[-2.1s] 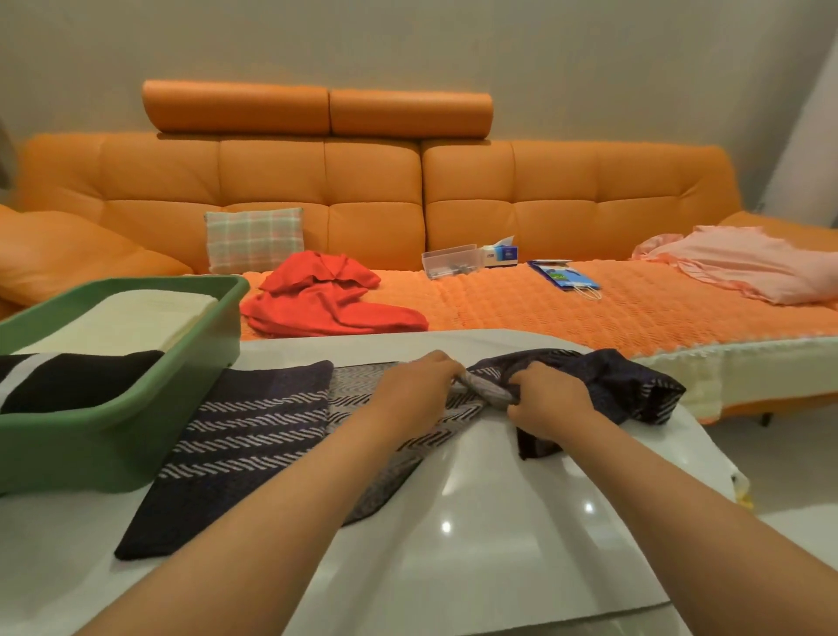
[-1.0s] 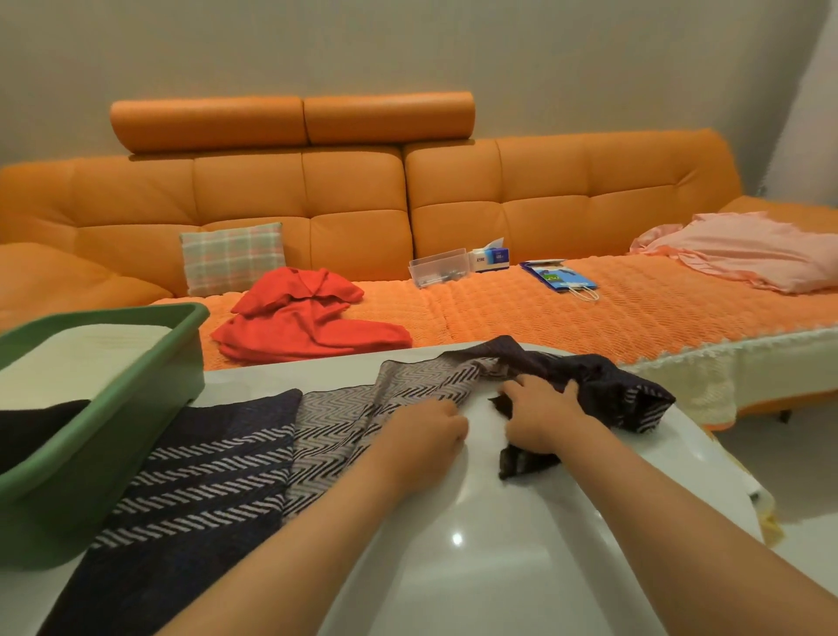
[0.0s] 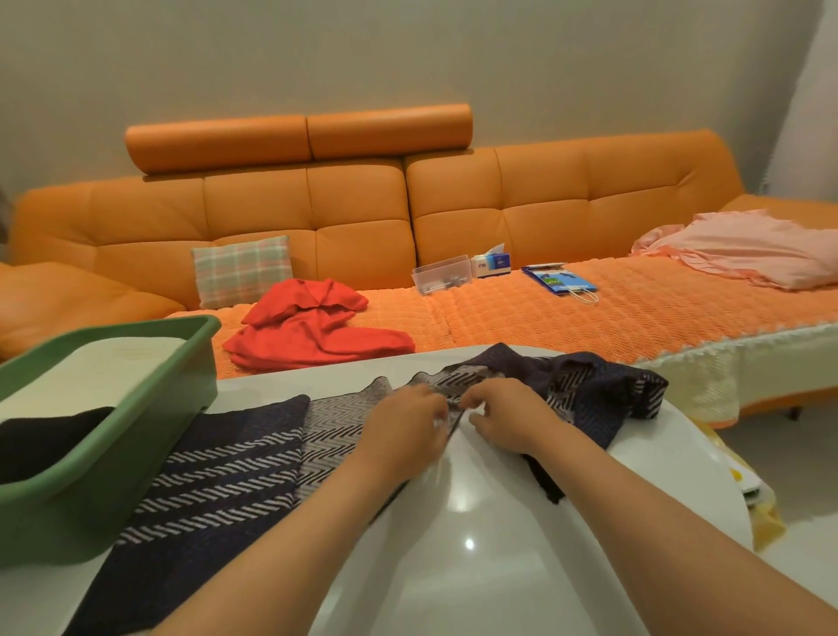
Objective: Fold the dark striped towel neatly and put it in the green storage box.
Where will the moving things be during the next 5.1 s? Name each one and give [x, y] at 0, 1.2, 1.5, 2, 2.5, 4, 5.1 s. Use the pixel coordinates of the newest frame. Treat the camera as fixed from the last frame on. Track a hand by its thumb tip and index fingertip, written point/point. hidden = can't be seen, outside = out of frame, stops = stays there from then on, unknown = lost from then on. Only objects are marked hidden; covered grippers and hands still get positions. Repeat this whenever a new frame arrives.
dark striped towel: [351, 426] [363, 444] [361, 440] [398, 449] [375, 467] [434, 465] [428, 454]
left hand: [440, 418]/[442, 412] [456, 441]/[451, 417] [468, 469]/[451, 419] [401, 493]/[396, 449] [149, 551]/[149, 530] [377, 482]/[377, 449] [397, 437]/[383, 403]
right hand: [473, 413]/[459, 406] [503, 413]/[476, 403] [482, 421]/[495, 393] [453, 475]/[451, 432] [255, 543]/[265, 489] [459, 466]/[462, 432] [437, 441]/[441, 404]

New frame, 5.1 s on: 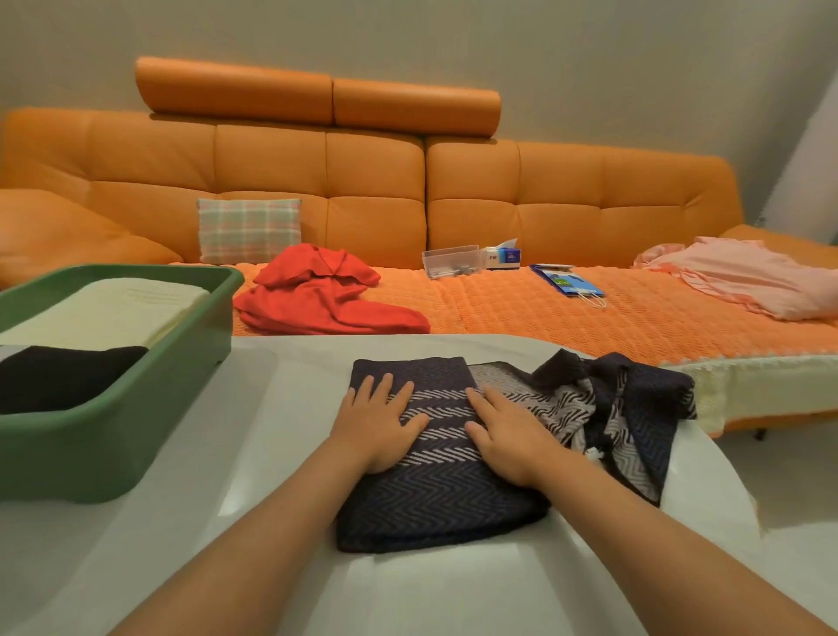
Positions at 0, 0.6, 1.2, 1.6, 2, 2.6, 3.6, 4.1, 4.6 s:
dark striped towel: [452, 433] [397, 407] [376, 434] [336, 420] [351, 417] [357, 393] [365, 413] [364, 418] [371, 431]
left hand: [425, 412]/[408, 378] [286, 404]/[275, 363] [358, 406]/[375, 396] [431, 416]/[438, 418] [491, 474]/[506, 487] [469, 368]/[478, 361] [498, 418]/[494, 417] [509, 435]/[507, 433] [475, 455]/[483, 444]
right hand: [464, 421]/[467, 386] [317, 452]/[334, 406] [443, 424]/[423, 406] [553, 397]/[539, 394] [537, 378]/[527, 366] [531, 361]/[517, 351] [518, 435]/[501, 401] [556, 378]/[542, 371] [552, 413]/[557, 418]

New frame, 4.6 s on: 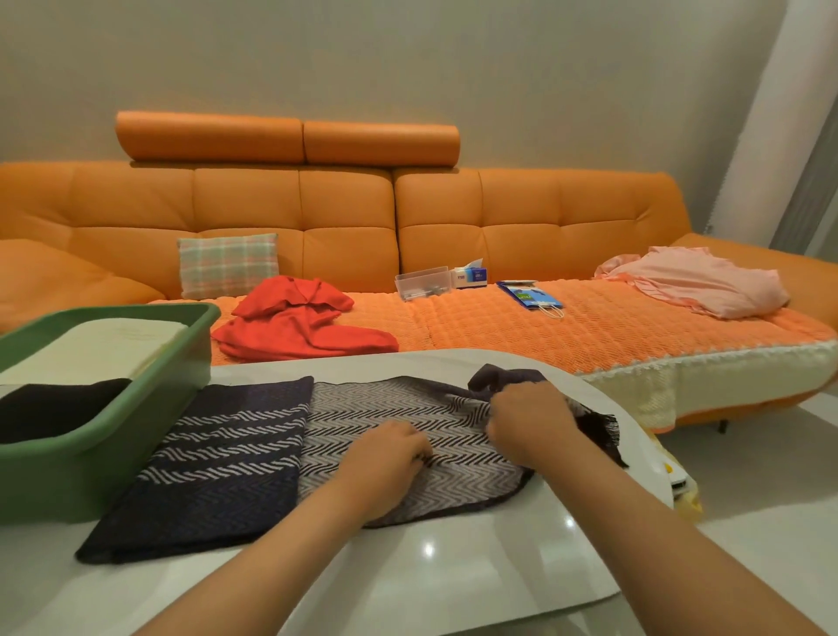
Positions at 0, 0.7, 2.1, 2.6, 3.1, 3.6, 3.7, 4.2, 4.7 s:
dark striped towel: [334, 439] [317, 429] [364, 448] [376, 464] [412, 452] [392, 457] [383, 456] [330, 451] [311, 456]
left hand: [427, 454]/[435, 445] [401, 453]/[403, 422] [138, 512]/[143, 506] [325, 375]/[323, 382] [392, 435]/[395, 410] [348, 452]/[342, 455] [351, 435]/[341, 444] [311, 466]/[318, 428] [295, 439]/[300, 421]
right hand: [490, 412]/[497, 417] [424, 412]/[431, 385] [265, 503]/[274, 456] [370, 387]/[372, 372] [426, 430]/[438, 398] [409, 460]/[414, 405] [393, 479]/[395, 427] [333, 484]/[334, 432] [395, 413]/[400, 382]

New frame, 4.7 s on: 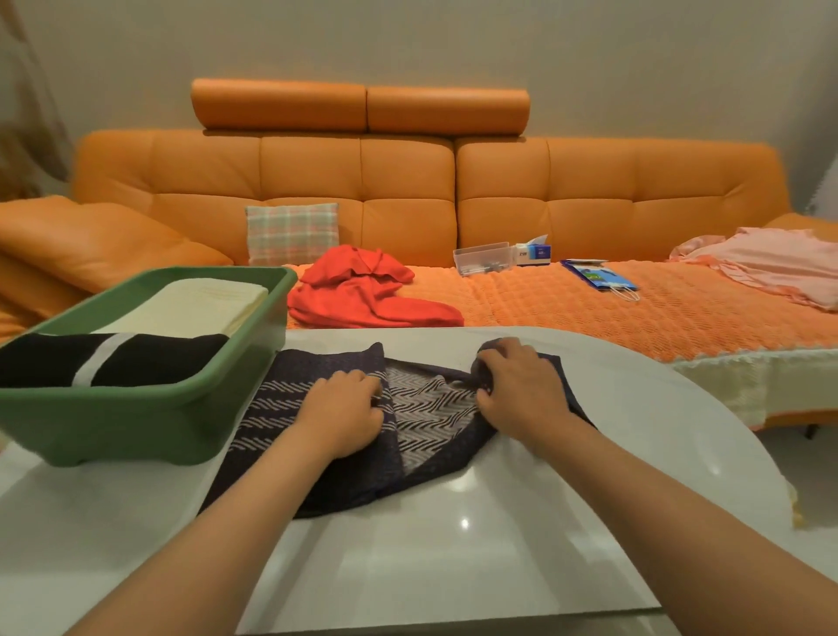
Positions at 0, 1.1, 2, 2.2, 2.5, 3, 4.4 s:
dark striped towel: [390, 422] [436, 426] [462, 415] [419, 383] [428, 394] [460, 396] [433, 397]
left hand: [376, 405]/[379, 387] [494, 364]/[508, 356] [506, 343]/[512, 321] [514, 357]/[532, 353] [553, 441]/[541, 430] [459, 462]/[458, 440] [262, 455]/[266, 440]
right hand: [476, 387]/[480, 355] [576, 362]/[566, 362] [580, 348]/[579, 296] [567, 382]/[523, 370] [595, 393]/[582, 395] [503, 453]/[480, 438] [388, 460]/[419, 484]

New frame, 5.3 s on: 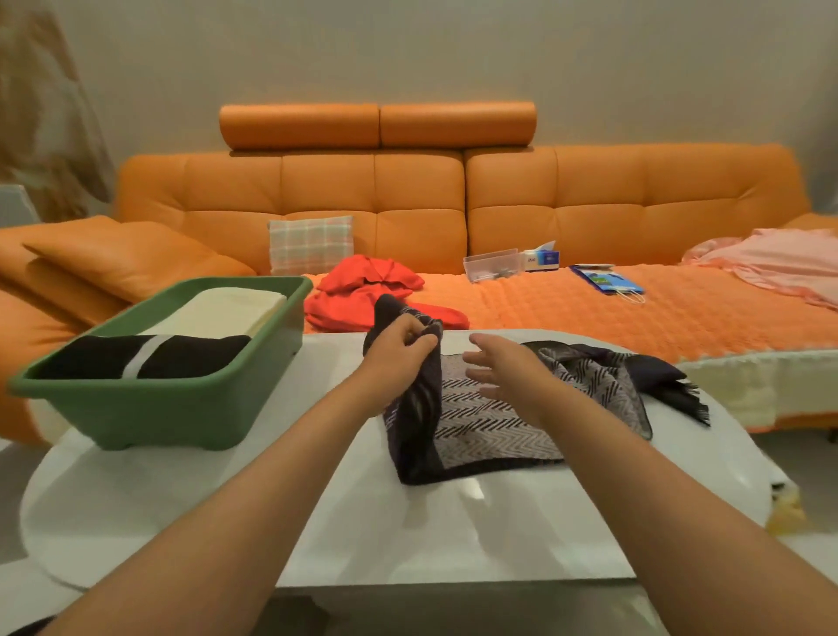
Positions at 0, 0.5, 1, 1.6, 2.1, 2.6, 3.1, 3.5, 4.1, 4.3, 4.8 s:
dark striped towel: [478, 413] [516, 412] [513, 409] [510, 409] [450, 395] [404, 398] [386, 390] [414, 394] [430, 395] [430, 386] [439, 386]
left hand: [434, 335]/[426, 344] [487, 383]/[500, 375] [464, 415]/[458, 403] [476, 375]/[470, 354] [388, 373]/[395, 341] [386, 403]/[383, 370] [472, 426]/[469, 410] [519, 456]/[524, 457] [558, 383]/[571, 382] [558, 378]/[562, 382] [550, 342]/[564, 333]
right hand: [472, 336]/[467, 340] [543, 396]/[543, 368] [544, 384]/[552, 357] [532, 361]/[536, 337] [469, 394]/[467, 362] [401, 413]/[412, 384] [545, 425]/[521, 413] [591, 445]/[605, 436] [605, 398]/[604, 395] [593, 402]/[599, 395] [582, 363]/[567, 347]

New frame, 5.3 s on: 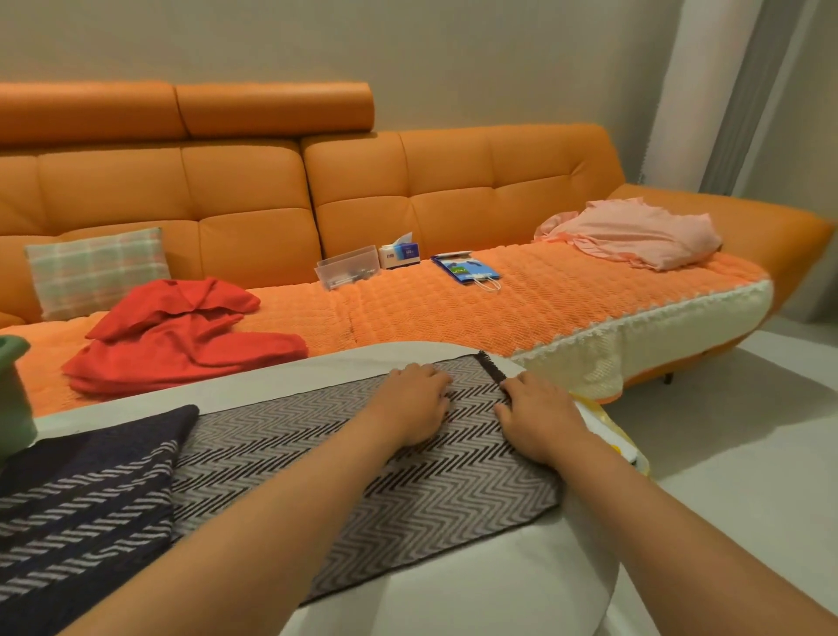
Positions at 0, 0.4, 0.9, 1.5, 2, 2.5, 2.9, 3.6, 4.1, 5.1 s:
dark striped towel: [262, 466] [287, 457] [266, 502] [185, 525] [164, 529] [170, 537] [180, 536] [197, 517] [216, 537] [119, 552]
left hand: [451, 391]/[451, 375] [491, 384]/[504, 378] [347, 342]/[355, 346] [170, 433]/[192, 403] [178, 562]/[181, 486] [239, 593]/[260, 515] [287, 544]/[277, 466] [356, 405]/[396, 389] [250, 361]/[258, 365] [80, 510]/[103, 486]
right hand: [493, 398]/[502, 380] [512, 416]/[530, 421] [390, 384]/[394, 376] [213, 479]/[205, 486] [196, 560]/[189, 497] [293, 516]/[306, 455] [296, 516]/[312, 453] [387, 455]/[413, 462] [290, 439]/[303, 422] [120, 567]/[128, 534]

